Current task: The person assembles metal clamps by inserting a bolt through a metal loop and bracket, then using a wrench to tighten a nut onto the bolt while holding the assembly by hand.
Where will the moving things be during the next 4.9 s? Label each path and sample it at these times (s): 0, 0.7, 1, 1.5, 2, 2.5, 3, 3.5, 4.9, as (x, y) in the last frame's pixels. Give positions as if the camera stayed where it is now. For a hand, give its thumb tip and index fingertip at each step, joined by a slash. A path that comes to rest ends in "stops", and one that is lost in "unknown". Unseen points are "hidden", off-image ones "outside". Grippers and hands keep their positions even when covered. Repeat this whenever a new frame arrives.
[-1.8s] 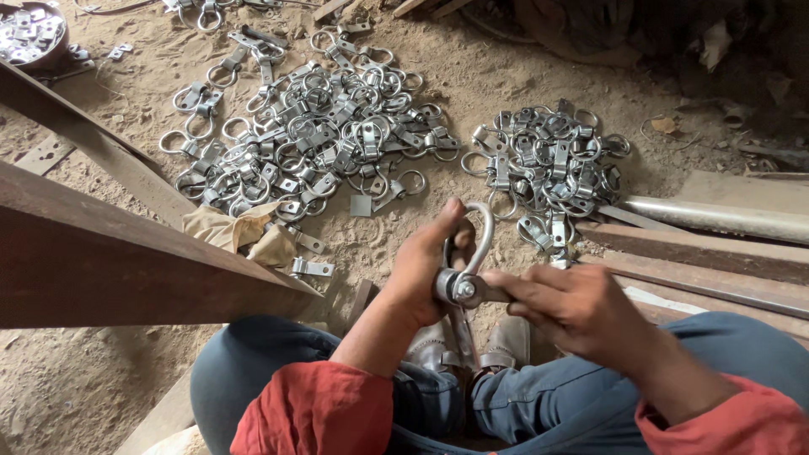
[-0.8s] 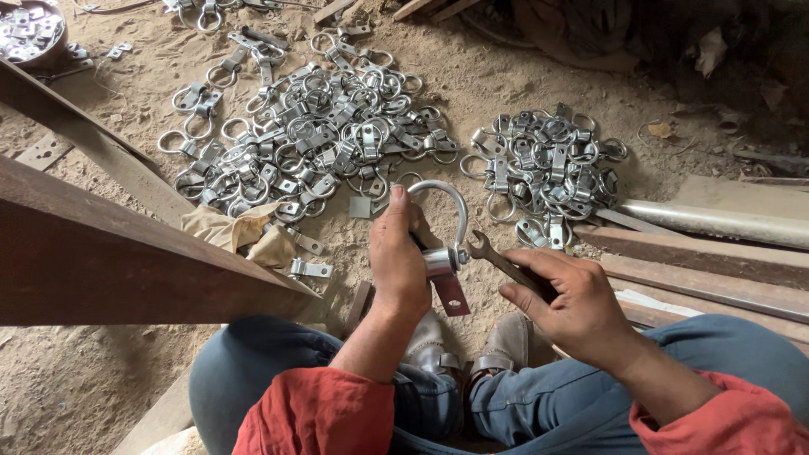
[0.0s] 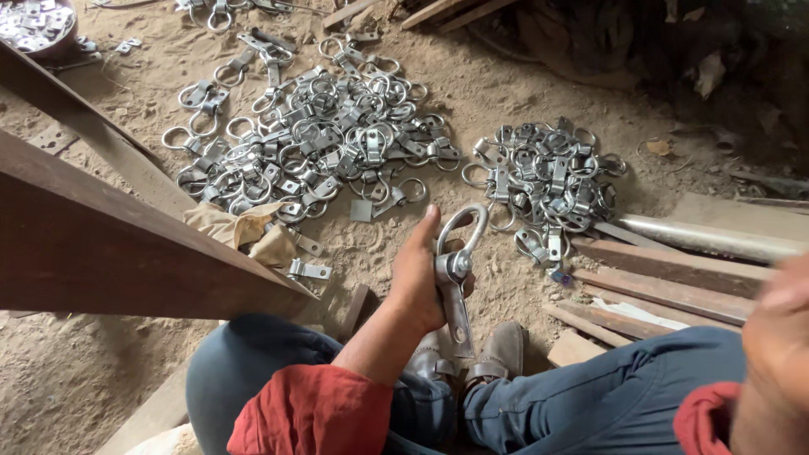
silver loop clamp with bracket and bolt: (455, 265) (458, 266) (454, 263) (449, 251) (446, 248) (454, 249) (458, 256) (463, 270) (455, 267)
open-ended steel wrench: hidden hidden (683, 200) (507, 252) (506, 249) (505, 252) (515, 247) (511, 254) (539, 269)
left hand: (427, 209)/(461, 223) (429, 205)/(478, 216) (427, 204)/(459, 214) (414, 205)/(431, 197) (409, 208)/(422, 193) (420, 203)/(427, 190) (437, 207)/(439, 202) (456, 202)/(436, 239) (399, 189)/(434, 213)
right hand: (709, 278)/(703, 267) (572, 278)/(571, 270) (597, 237)/(571, 240) (504, 280)/(488, 278) (500, 278)/(485, 279) (499, 278)/(486, 280) (491, 288)/(480, 281) (477, 300)/(486, 284) (485, 322)/(525, 317)

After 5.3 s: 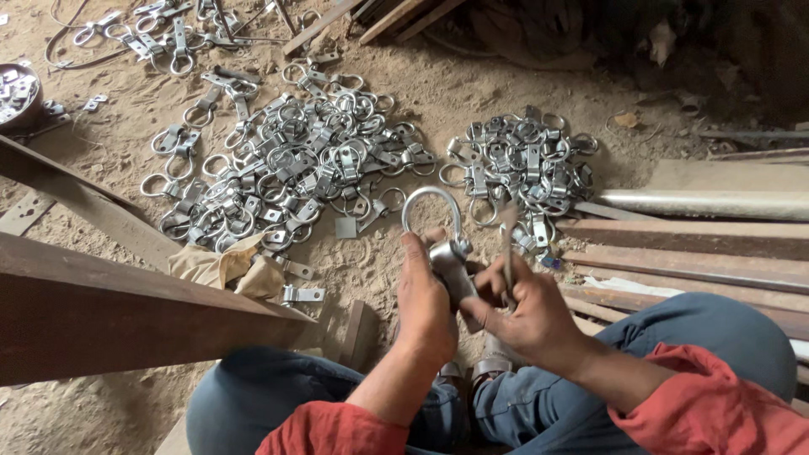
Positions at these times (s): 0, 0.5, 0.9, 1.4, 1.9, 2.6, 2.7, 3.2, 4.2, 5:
silver loop clamp with bracket and bolt: (445, 254) (440, 253) (447, 253) (446, 246) (462, 253) (467, 250) (467, 249) (479, 256) (466, 247) (475, 237)
open-ended steel wrench: (508, 259) (531, 189) (499, 243) (628, 191) (577, 212) (532, 211) (527, 210) (524, 198) (535, 222) (552, 187)
left hand: (399, 236)/(438, 232) (408, 223)/(441, 241) (418, 220)/(456, 242) (412, 218)/(451, 235) (438, 223)/(463, 231) (495, 252)/(478, 269) (491, 251)/(466, 267) (507, 285)/(491, 266) (465, 243)/(460, 257) (491, 264)/(481, 256)
right hand: (470, 303)/(493, 293) (577, 207)/(564, 210) (525, 235)/(518, 238) (583, 220)/(564, 225) (529, 221)/(520, 224) (515, 221)/(508, 242) (517, 218)/(506, 244) (520, 203)/(509, 230) (509, 224)/(512, 246) (532, 207)/(519, 213)

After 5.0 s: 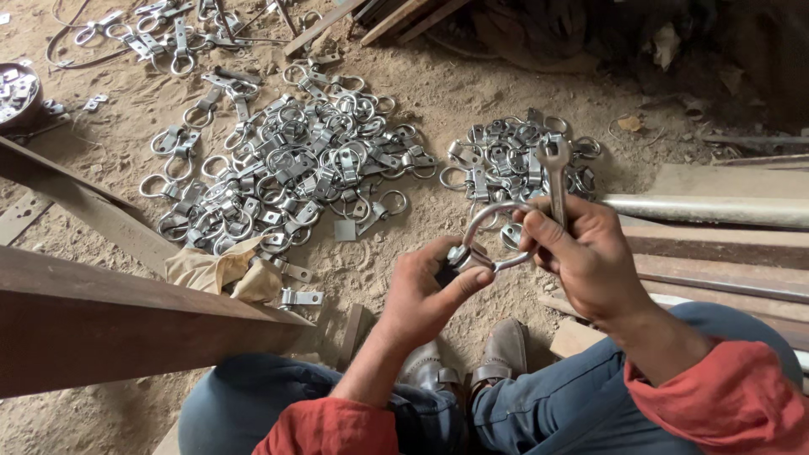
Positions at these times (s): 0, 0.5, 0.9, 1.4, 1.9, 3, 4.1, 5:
silver loop clamp with bracket and bolt: (477, 249) (453, 255) (466, 262) (479, 283) (466, 246) (478, 285) (470, 276) (467, 277)
open-ended steel wrench: (557, 196) (501, 276) (550, 218) (518, 211) (550, 211) (505, 224) (520, 201) (511, 221)
left hand: (494, 277)/(483, 268) (475, 257)/(468, 254) (481, 275)/(465, 285) (475, 317)/(479, 289) (477, 263)/(465, 256) (488, 322)/(482, 297) (430, 280)/(470, 285) (478, 267)/(469, 264)
right hand: (537, 217)/(523, 223) (488, 281)/(486, 280) (533, 235)/(516, 252) (512, 222)/(492, 239) (519, 232)/(508, 242) (506, 238)/(485, 250) (521, 218)/(499, 232) (494, 243)/(483, 233)

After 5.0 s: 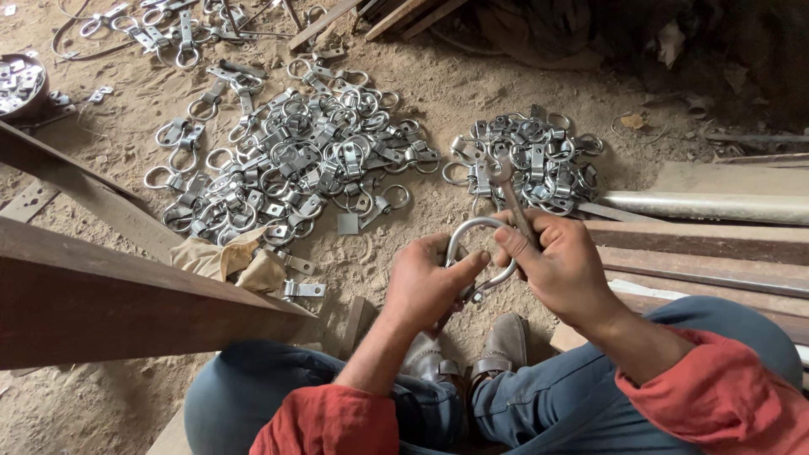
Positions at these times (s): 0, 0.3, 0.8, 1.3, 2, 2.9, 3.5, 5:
silver loop clamp with bracket and bolt: (473, 269) (465, 275) (443, 262) (429, 263) (417, 254) (431, 263) (432, 259) (440, 229)
open-ended steel wrench: (518, 214) (515, 213) (490, 232) (626, 297) (472, 277) (479, 282) (477, 279) hidden
left hand: (484, 259)/(475, 256) (461, 237)/(470, 248) (430, 229)/(449, 235) (420, 236)/(433, 237) (394, 213)/(412, 221) (415, 221)/(425, 231) (415, 217)/(418, 228) (462, 246)/(443, 218)
right hand: (501, 236)/(489, 226) (513, 234)/(496, 221) (521, 256)/(509, 251) (542, 261)/(524, 261) (472, 287)/(468, 278) (477, 296)/(473, 279) (476, 293)/(468, 273) (585, 240)/(575, 222)

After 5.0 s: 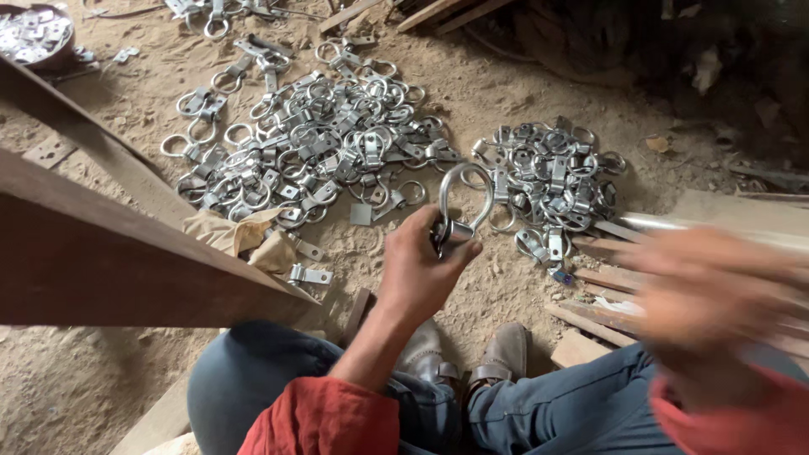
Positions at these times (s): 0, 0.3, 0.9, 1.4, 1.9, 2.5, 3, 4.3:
silver loop clamp with bracket and bolt: (455, 227) (455, 225) (461, 224) (461, 224) (506, 258) (487, 250) (509, 268) (453, 242)
open-ended steel wrench: hidden (667, 155) (530, 230) (632, 189) (581, 196) (541, 276) (571, 201) hidden
left hand: (477, 246)/(459, 217) (476, 247)/(452, 216) (478, 247)/(455, 215) (474, 244)/(464, 217) (513, 268)/(515, 245) (496, 254)/(490, 230) (522, 296)/(518, 244) (429, 210)/(458, 240)
right hand: (603, 250)/(594, 231) (619, 242)/(607, 228) (545, 243)/(563, 260) (583, 219)/(574, 234) (570, 213)/(545, 224) (521, 273)/(521, 265) (565, 218)/(545, 231) (543, 259)/(542, 248)

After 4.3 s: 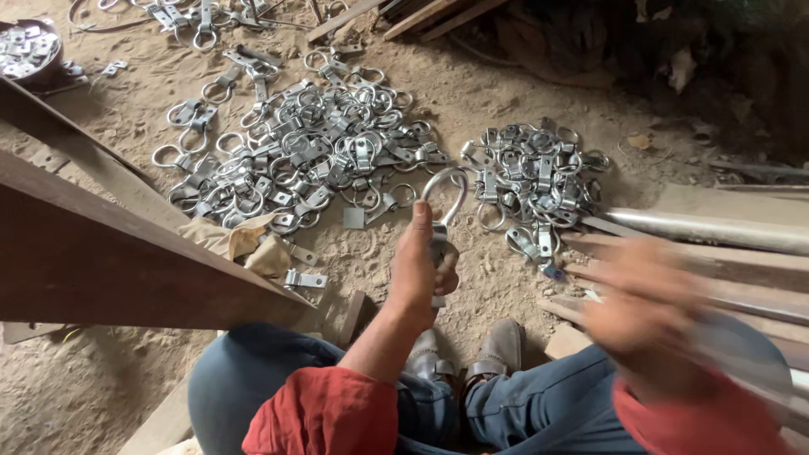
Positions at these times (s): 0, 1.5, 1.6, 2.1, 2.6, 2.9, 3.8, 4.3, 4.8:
silver loop clamp with bracket and bolt: (439, 234) (476, 243) (466, 259) (457, 248) (486, 252) (489, 253) (483, 257) (442, 246) (459, 245)
open-ended steel wrench: hidden (529, 259) (484, 285) (498, 269) (547, 205) (547, 202) (537, 231) (542, 214) (495, 217)
left hand: (414, 203)/(443, 232) (482, 261)/(483, 237) (476, 250)/(473, 229) (476, 242)/(464, 238) (508, 275)/(490, 256) (517, 280)/(501, 256) (485, 245)/(476, 262) (418, 212)/(456, 240) (435, 217)/(476, 247)
right hand: (526, 247)/(524, 237) (511, 260)/(505, 245) (491, 281)/(487, 260) (489, 273)/(482, 256) (541, 223)/(523, 225) (541, 221)/(524, 221) (523, 246)/(513, 242) (540, 233)/(534, 224) (543, 263)/(540, 249)

